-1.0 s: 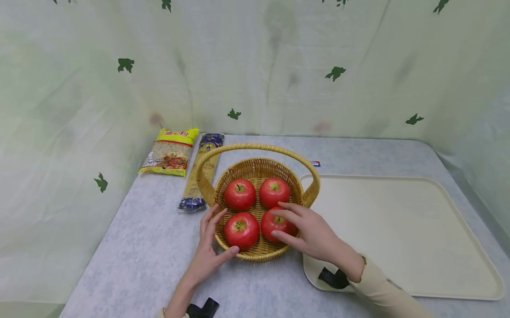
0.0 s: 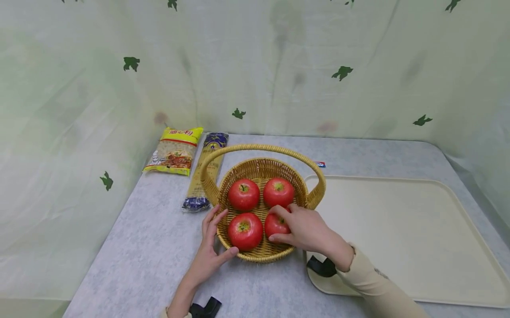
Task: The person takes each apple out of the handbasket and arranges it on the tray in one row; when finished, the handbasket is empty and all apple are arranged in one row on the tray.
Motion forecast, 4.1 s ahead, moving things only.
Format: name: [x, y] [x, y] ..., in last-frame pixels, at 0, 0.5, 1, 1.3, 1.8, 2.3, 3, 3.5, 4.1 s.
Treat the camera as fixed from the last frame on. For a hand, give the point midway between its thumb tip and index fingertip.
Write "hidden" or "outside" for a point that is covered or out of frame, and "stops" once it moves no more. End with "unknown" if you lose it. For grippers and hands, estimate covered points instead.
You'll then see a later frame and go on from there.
red apple: [280, 227] [280, 226] [279, 225] [279, 224] [286, 225] [300, 229] [338, 224] [347, 219] [345, 220]
right hand: [263, 227] [262, 225] [261, 223] [261, 223] [269, 223] [287, 228] [328, 220] [335, 212] [331, 214]

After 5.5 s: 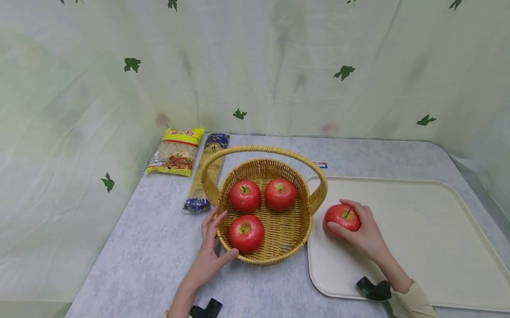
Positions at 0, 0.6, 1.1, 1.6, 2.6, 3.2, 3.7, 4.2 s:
right hand: [328, 211] [330, 212] [336, 214] [306, 221] [237, 230] stops

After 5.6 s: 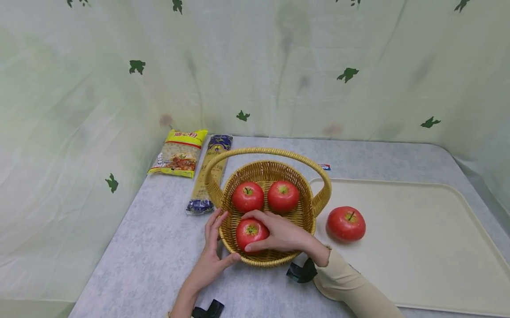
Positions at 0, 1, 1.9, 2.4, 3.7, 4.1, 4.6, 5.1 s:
red apple: [253, 234] [263, 224] [298, 220] [347, 219] [389, 215] [388, 219] [386, 222] [386, 223]
right hand: [236, 234] [247, 219] [287, 217] [340, 212] [385, 208] [382, 211] [380, 214] [379, 215]

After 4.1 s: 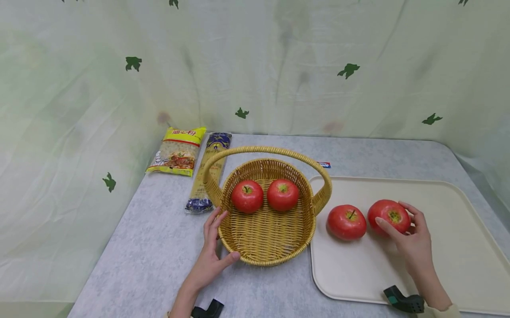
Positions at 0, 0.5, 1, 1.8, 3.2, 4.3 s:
right hand: [383, 210] [381, 213] [380, 213] [378, 212] [304, 211] [259, 192]

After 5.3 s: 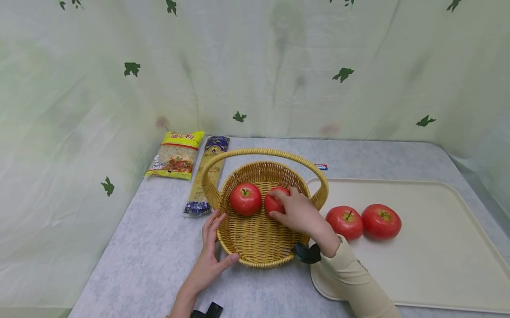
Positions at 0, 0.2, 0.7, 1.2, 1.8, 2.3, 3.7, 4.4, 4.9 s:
red apple: [279, 201] [278, 204] [276, 208] [274, 213] [273, 216] [271, 216] [280, 216] [322, 222] [364, 211]
right hand: [262, 204] [262, 205] [260, 209] [260, 213] [258, 217] [255, 214] [266, 214] [317, 218] [363, 208]

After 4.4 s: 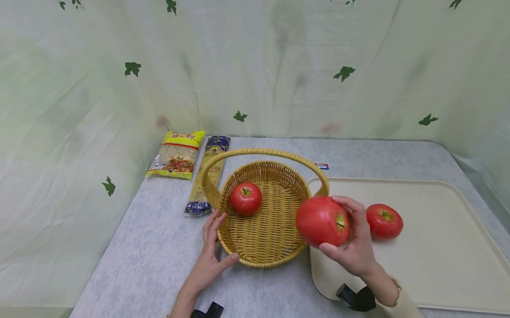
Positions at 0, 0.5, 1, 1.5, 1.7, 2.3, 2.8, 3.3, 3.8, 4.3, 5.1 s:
red apple: [323, 222] [365, 211] [395, 205] [420, 204] [424, 207] [423, 215] [421, 221] stops
right hand: [317, 218] [364, 208] [396, 203] [420, 201] [423, 201] [421, 208] [418, 211] [417, 211] [415, 211] [415, 210] [423, 205]

